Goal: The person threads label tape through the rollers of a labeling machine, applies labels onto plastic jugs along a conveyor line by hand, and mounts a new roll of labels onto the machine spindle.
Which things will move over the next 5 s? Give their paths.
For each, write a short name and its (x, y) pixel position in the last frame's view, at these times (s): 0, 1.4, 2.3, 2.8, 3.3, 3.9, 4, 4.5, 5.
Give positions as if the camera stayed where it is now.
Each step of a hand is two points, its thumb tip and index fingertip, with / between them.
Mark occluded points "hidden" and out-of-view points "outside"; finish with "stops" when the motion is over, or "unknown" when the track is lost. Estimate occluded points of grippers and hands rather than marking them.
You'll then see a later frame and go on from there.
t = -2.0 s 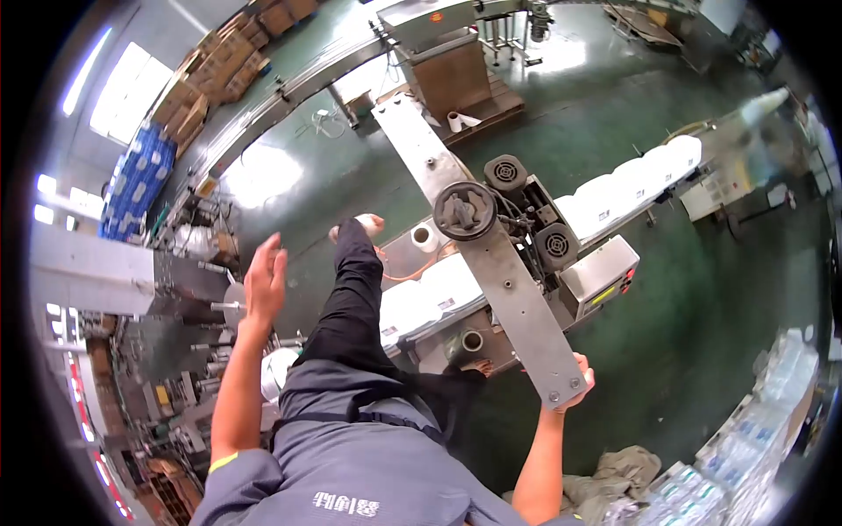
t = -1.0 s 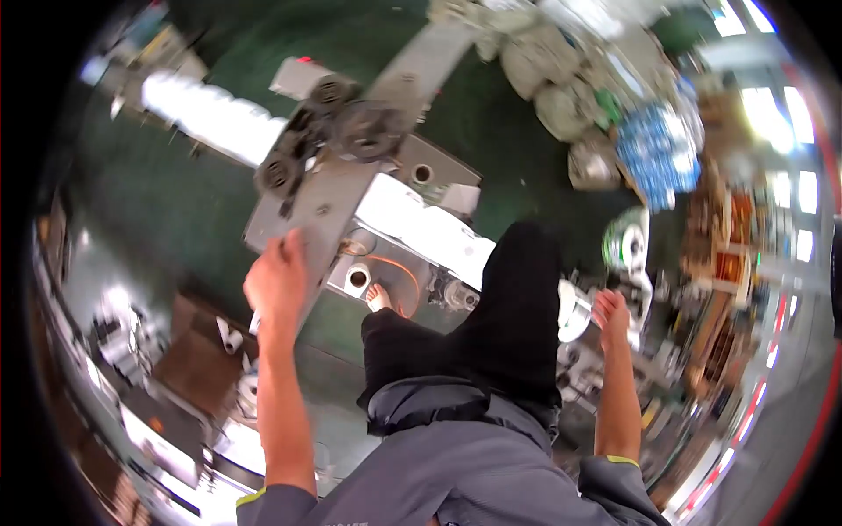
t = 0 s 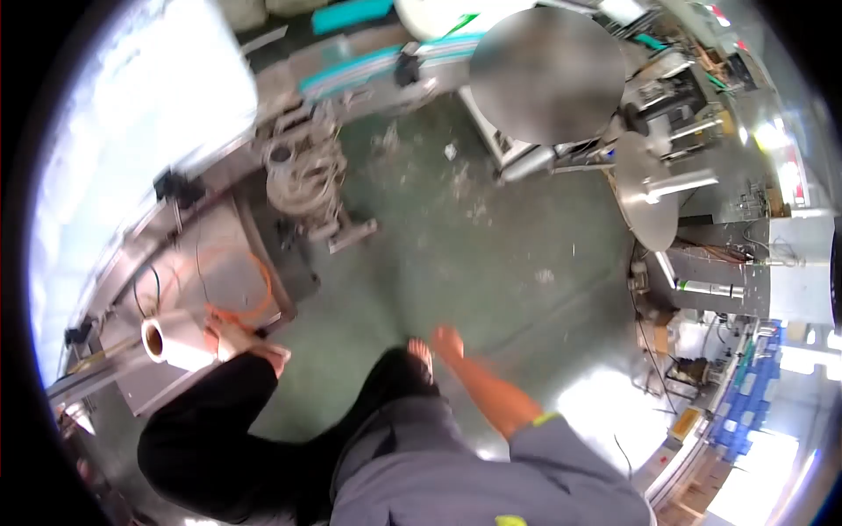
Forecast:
large roll of green and white labels: (458, 16) (458, 16) (442, 7) outside (675, 143) (654, 188) (646, 191) (627, 202) (621, 198)
right hand: (428, 328)/(431, 334) (576, 77)/(564, 73) outside (741, 25)/(718, 3) (759, 176)/(743, 151) (721, 219)/(711, 201) (712, 221)/(703, 204) (691, 229)/(678, 219) (694, 226)/(682, 220)

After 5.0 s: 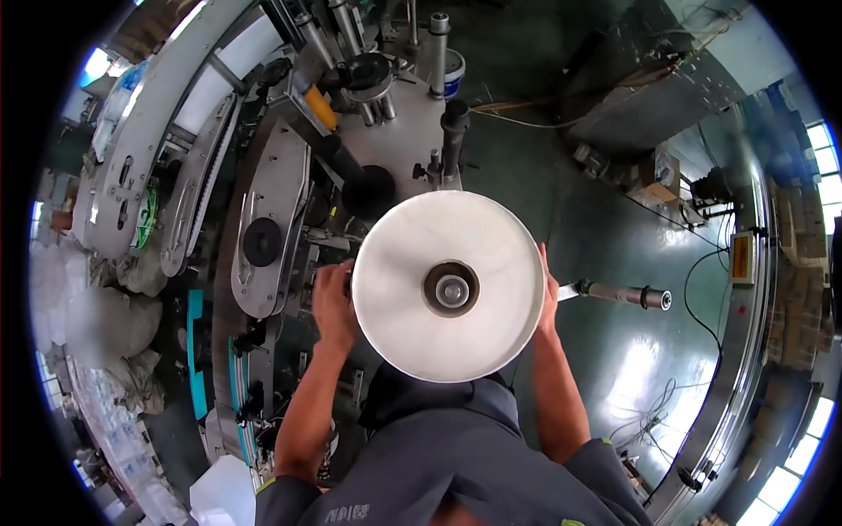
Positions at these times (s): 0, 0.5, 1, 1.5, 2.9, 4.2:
large roll of green and white labels: (449, 285) (451, 288) (473, 295) (497, 308) (457, 335) (478, 319)
black round spindle collar: (262, 242) (260, 232) (468, 289) (462, 289) (448, 286) (448, 286)
left hand: (352, 278)/(343, 262) (275, 242)/(243, 212) (491, 326)/(466, 252) (496, 314)/(455, 255) (389, 382)/(384, 348) (433, 390)/(407, 359)
right hand: (541, 265)/(527, 250) (528, 261)/(524, 235) (558, 286)/(537, 261) (534, 326)/(541, 282) (505, 407)/(504, 369) (509, 374)/(516, 338)

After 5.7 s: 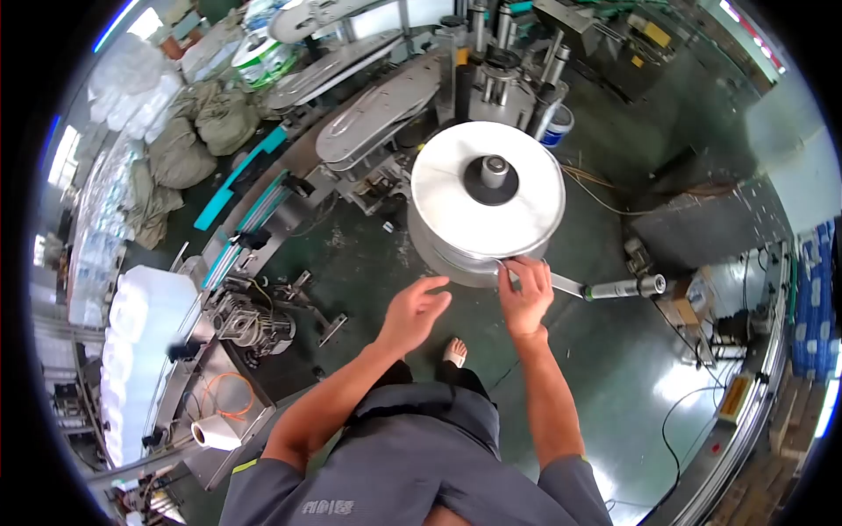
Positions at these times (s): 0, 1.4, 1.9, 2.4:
large roll of green and white labels: (485, 199) (469, 197) (469, 197) (440, 206)
left hand: (446, 296)/(445, 280) (419, 298)/(417, 283) (417, 294)/(413, 285) (389, 305)/(379, 301)
right hand: (505, 268)/(510, 265) (435, 303)/(430, 295) (436, 294)/(430, 280) (404, 303)/(403, 291)

